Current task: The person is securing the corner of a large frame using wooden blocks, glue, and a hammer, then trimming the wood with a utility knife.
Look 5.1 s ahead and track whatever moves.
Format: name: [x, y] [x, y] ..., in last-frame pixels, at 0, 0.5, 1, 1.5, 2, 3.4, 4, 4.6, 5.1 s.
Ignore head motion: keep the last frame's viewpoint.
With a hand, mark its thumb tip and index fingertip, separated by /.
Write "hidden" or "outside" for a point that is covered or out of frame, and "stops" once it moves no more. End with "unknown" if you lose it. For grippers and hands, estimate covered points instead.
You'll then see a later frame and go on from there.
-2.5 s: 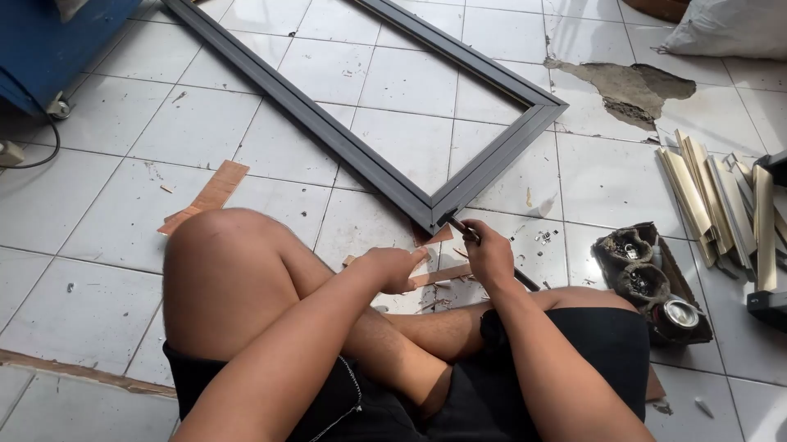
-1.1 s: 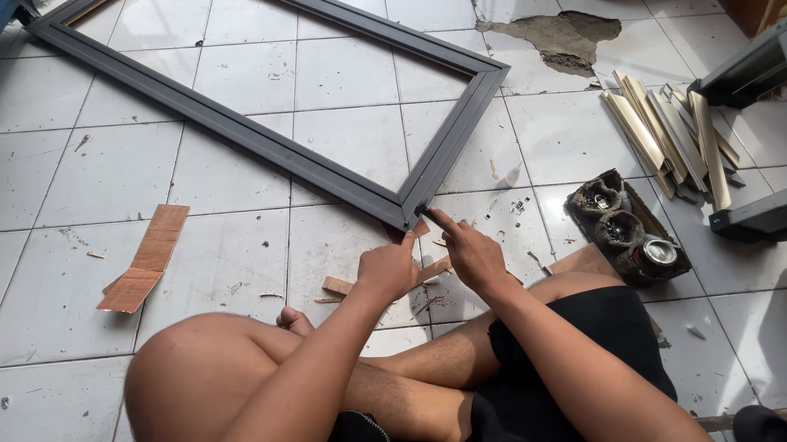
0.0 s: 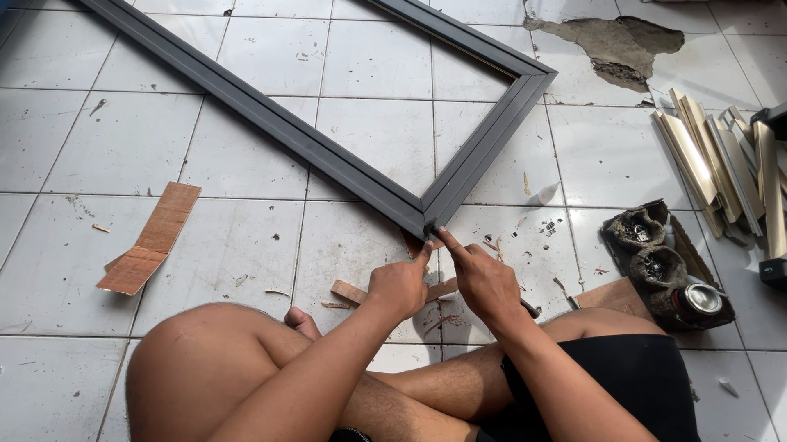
hammer with wooden handle: [477, 266] [478, 255] [478, 265] [482, 265] [480, 257] [479, 255] [479, 260] [482, 259] [503, 267]
left hand: [420, 285]/[425, 246] [421, 283]/[425, 245] [421, 283]/[427, 244] [421, 285]/[427, 247] [423, 285]/[426, 245] [426, 284]/[428, 245] [426, 282]/[430, 246] [423, 284]/[429, 246] [394, 264]/[394, 263]
right hand: [460, 258]/[442, 230] [463, 249]/[452, 211] [463, 251]/[448, 218] [462, 252]/[447, 220] [463, 246]/[454, 210] [464, 245]/[456, 208] [463, 245]/[449, 210] [464, 252]/[462, 223] [500, 253]/[505, 238]

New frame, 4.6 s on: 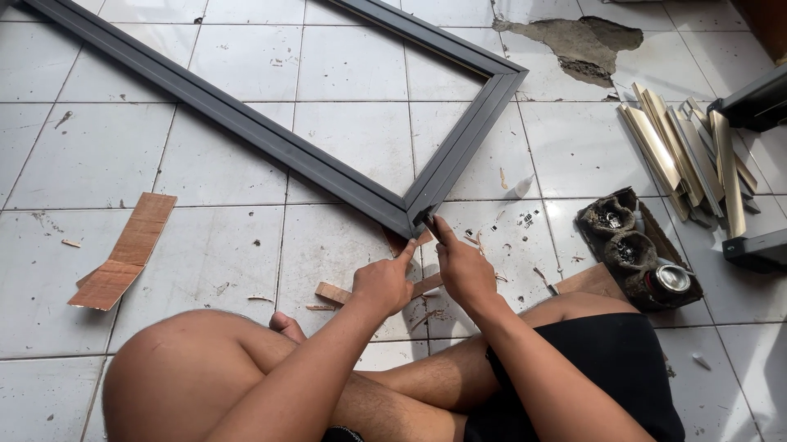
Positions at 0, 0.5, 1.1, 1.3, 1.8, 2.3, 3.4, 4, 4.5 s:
hammer with wooden handle: [461, 254] [481, 263] [475, 258] stops
left hand: [404, 281]/[408, 244] [372, 262]/[373, 261] [293, 288]/[287, 218] [281, 297]/[279, 234] [285, 302]/[280, 240] [385, 223]/[376, 202] [392, 266]/[399, 228] stops
right hand: [442, 247]/[438, 219] [477, 246]/[481, 232] [483, 269]/[475, 252] [491, 270]/[486, 244] [488, 273]/[486, 258] [499, 233]/[495, 223] [440, 202]/[440, 210] [418, 223]/[412, 214] [412, 232]/[410, 227]

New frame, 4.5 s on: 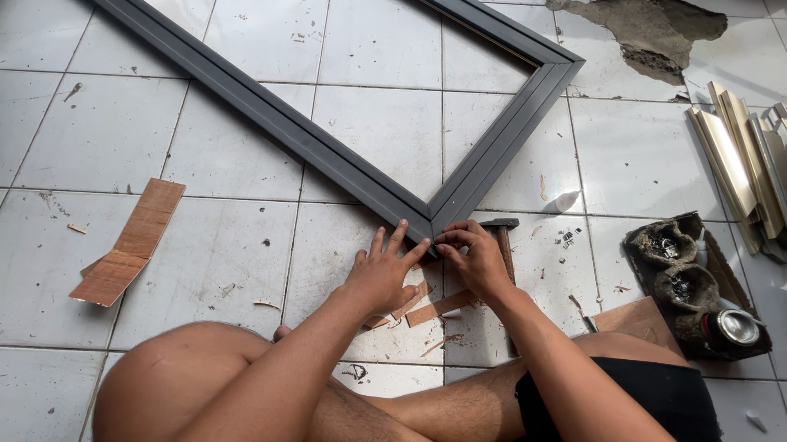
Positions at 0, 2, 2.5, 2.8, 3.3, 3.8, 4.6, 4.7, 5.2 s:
small metal nail: [435, 242] hidden [441, 291] [441, 291] [433, 269] [425, 258] [434, 257] stops
right hand: [439, 249]/[438, 242] [420, 252]/[420, 238] [536, 248]/[533, 241] [564, 271]/[568, 258] [440, 261]/[438, 242] [429, 253]/[431, 249] [436, 250]/[432, 254] [436, 250]/[432, 255] [440, 247]/[440, 258]

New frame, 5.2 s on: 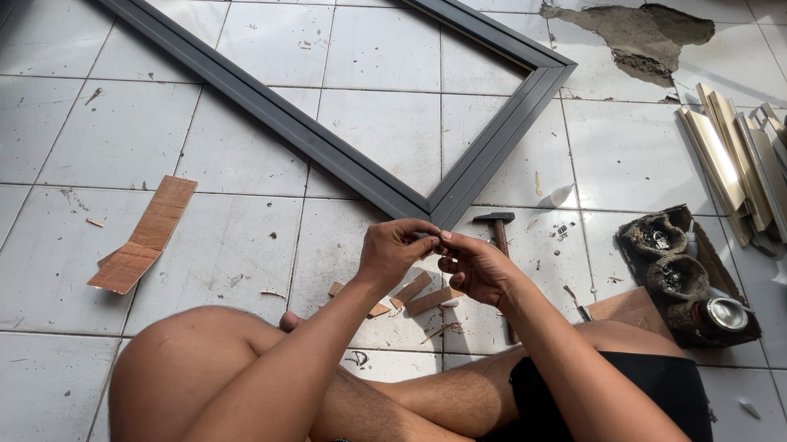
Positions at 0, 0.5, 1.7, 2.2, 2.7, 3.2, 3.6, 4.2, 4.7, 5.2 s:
hammer with wooden handle: [504, 255] [504, 255] [504, 255] [504, 255] [504, 255] [515, 258] [501, 275] [491, 280] stops
left hand: [435, 241]/[439, 235] [431, 237]/[438, 230] [415, 272]/[415, 231] [415, 271]/[415, 231] [415, 273]/[415, 233] [415, 277]/[417, 238] [416, 276]/[418, 233] stops
right hand: [443, 233]/[444, 244] [448, 230]/[445, 235] [441, 239]/[435, 210] [441, 242]/[437, 211] [472, 230]/[477, 204] [503, 252]/[515, 232] [484, 259]/[489, 234] [470, 264]/[461, 229] [470, 263]/[455, 228] [467, 263]/[452, 230]

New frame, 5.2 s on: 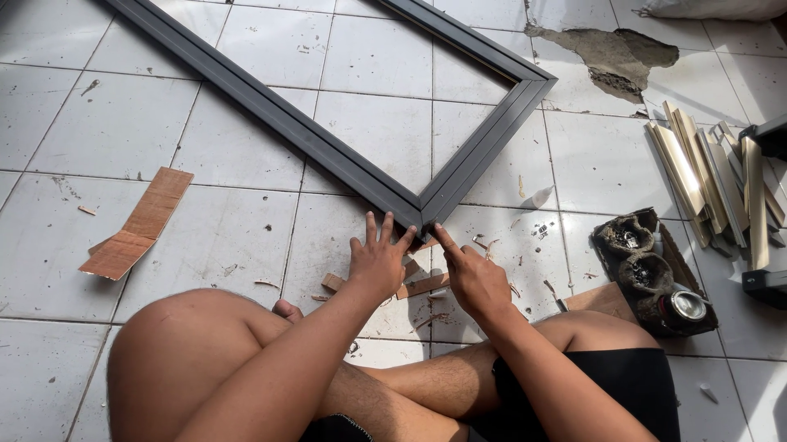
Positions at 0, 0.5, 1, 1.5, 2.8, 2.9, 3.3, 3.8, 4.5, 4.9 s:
hammer with wooden handle: [472, 269] [468, 267] [471, 255] [472, 253] [468, 268] [468, 261] stops
right hand: [450, 256]/[437, 224] [448, 254]/[434, 222] [454, 245]/[448, 210] [457, 242]/[454, 206] [448, 254]/[438, 223] [451, 248]/[441, 212] [454, 243]/[449, 208] [450, 253]/[440, 221] stops

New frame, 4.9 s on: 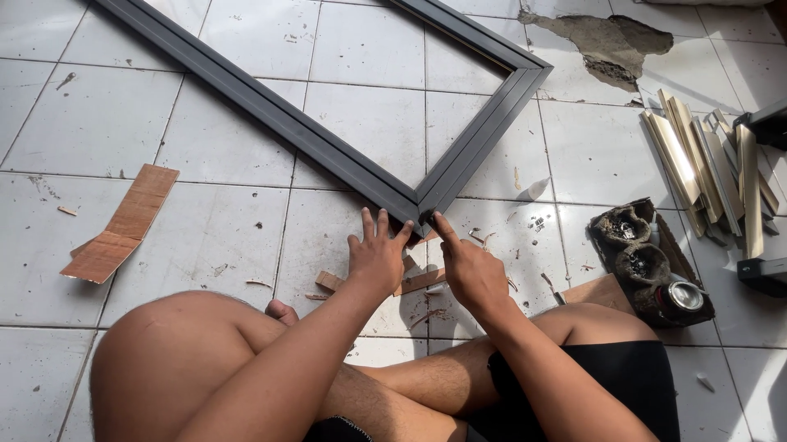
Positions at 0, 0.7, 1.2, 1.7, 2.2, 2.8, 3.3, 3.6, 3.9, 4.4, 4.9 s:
hammer with wooden handle: [469, 259] [478, 251] [489, 250] [486, 265] stops
small wooden block: [331, 281] [331, 281] [331, 281] [331, 281] [391, 257] [442, 148] [409, 144] [405, 154] [404, 158] [408, 166] [414, 152]
left hand: [397, 260]/[406, 224] [397, 262]/[406, 226] [397, 272]/[413, 232] [352, 228]/[351, 225] [394, 265]/[388, 253] [389, 224]/[387, 171] [375, 207]/[387, 165] [372, 208]/[386, 167] [373, 210]/[387, 166] [375, 210]/[386, 167] [396, 165]/[400, 167]
right hand: [449, 247]/[439, 213] [460, 243]/[459, 229] [476, 252]/[478, 244] [476, 251]/[487, 238] [441, 237]/[444, 232] [453, 168]/[453, 161] [417, 137]/[405, 144] [411, 153]/[399, 162] [407, 163]/[400, 174] [408, 171]/[403, 182] [493, 152]/[504, 164]

